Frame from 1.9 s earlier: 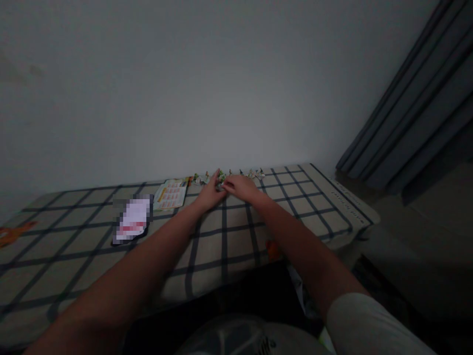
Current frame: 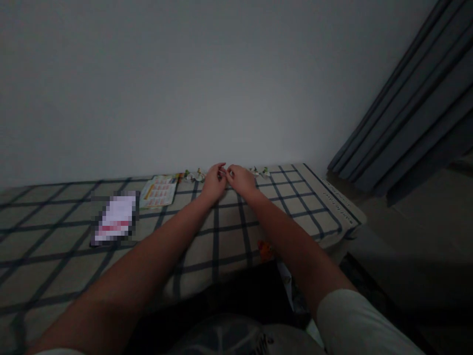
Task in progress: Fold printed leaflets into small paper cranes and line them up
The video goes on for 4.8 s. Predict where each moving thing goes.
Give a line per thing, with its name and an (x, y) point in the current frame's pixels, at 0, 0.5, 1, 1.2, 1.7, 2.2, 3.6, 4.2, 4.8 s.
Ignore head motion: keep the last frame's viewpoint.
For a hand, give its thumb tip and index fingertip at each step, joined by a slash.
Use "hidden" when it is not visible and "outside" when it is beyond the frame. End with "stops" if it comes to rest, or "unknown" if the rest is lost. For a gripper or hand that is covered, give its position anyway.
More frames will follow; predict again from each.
green and white printed leaflet: (160, 190) (160, 190) (160, 190) (151, 190) (151, 189) (189, 183) (208, 171) (209, 178) (209, 179)
left hand: (224, 175)/(226, 165) (191, 186)/(194, 178) (181, 189)/(184, 182) (182, 190)/(180, 183) (177, 184)/(179, 175) (194, 185)/(196, 175) (198, 182)/(200, 172) (207, 176)/(205, 177) (211, 180)/(210, 177)
right hand: (226, 172)/(227, 174) (195, 184)/(193, 183) (193, 192)/(191, 192) (194, 193)/(192, 192) (193, 191)/(191, 193) (200, 179)/(197, 178) (214, 174)/(213, 177) (215, 172)/(218, 172) (216, 173)/(220, 175)

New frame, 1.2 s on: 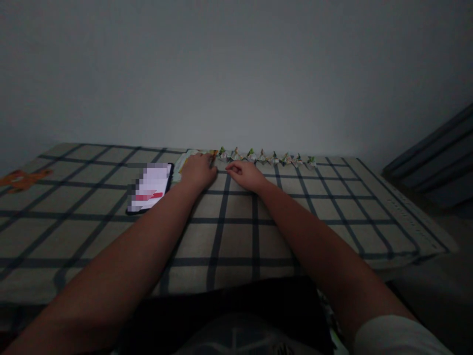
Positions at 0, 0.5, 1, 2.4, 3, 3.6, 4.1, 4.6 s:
green and white printed leaflet: (185, 163) (185, 161) (226, 161) (249, 150) (248, 158) (248, 160) (251, 158) (251, 163)
left hand: (215, 168)/(214, 160) (212, 160)/(214, 151) (232, 164)/(235, 153) (237, 161)/(240, 150) (247, 156)/(244, 157) (252, 161)/(248, 157) (252, 162)/(249, 158) (252, 163)/(250, 162)
right hand: (228, 173)/(225, 172) (228, 171)/(225, 172) (237, 158)/(233, 157) (255, 155)/(252, 159) (256, 152)/(258, 153) (256, 154)/(259, 157) (258, 151)/(259, 150) (253, 158)/(253, 159)

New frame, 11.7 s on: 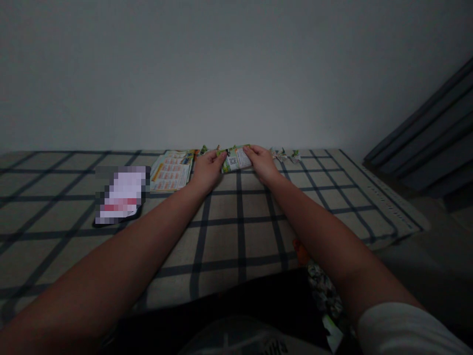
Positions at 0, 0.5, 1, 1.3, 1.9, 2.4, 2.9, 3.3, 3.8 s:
green and white printed leaflet: (235, 159) (235, 159) (237, 163) (237, 172) (234, 154) (233, 154) (231, 152) (229, 151) (226, 150)
left hand: (227, 153)/(226, 163) (228, 153)/(226, 163) (229, 159)/(230, 163) (234, 165)/(234, 168) (229, 153)/(229, 154) (228, 150)/(228, 151) (226, 149)/(227, 150) (223, 148)/(224, 149) (221, 148)/(223, 148)
right hand: (241, 145)/(241, 152) (241, 144)/(240, 152) (241, 148)/(241, 156) (235, 156)/(238, 164) (234, 156)/(237, 160) (237, 153)/(236, 158) (233, 160)/(236, 166) (232, 164)/(235, 168) (232, 166)/(233, 168)

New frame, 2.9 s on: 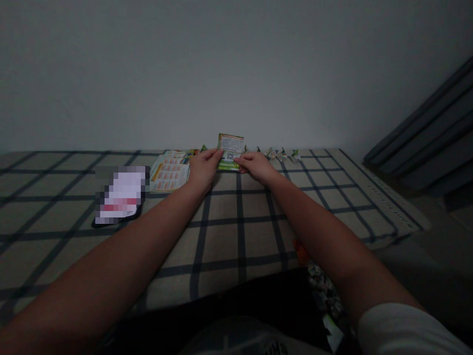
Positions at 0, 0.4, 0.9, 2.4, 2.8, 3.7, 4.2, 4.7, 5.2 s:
left hand: (226, 149)/(226, 150) (223, 148)/(224, 149) (221, 147)/(222, 148) (230, 155)/(230, 159) (232, 157)/(232, 160) (232, 157)/(232, 158) (227, 155)/(228, 152) (229, 158)/(231, 153) (224, 154)/(226, 149)
right hand: (233, 159)/(235, 166) (231, 163)/(234, 168) (232, 166)/(233, 168) (241, 150)/(239, 152) (243, 147)/(242, 148) (243, 146)/(240, 147) (239, 152)/(237, 151) (241, 154)/(240, 151) (237, 153)/(236, 147)

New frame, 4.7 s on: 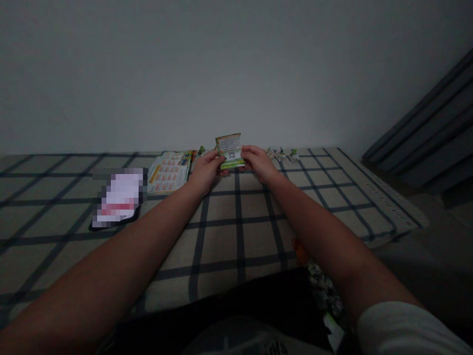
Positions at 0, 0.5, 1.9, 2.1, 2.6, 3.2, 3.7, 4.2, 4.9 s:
green and white printed leaflet: (231, 152) (225, 153) (233, 164) (233, 165) (234, 165) (230, 163) stops

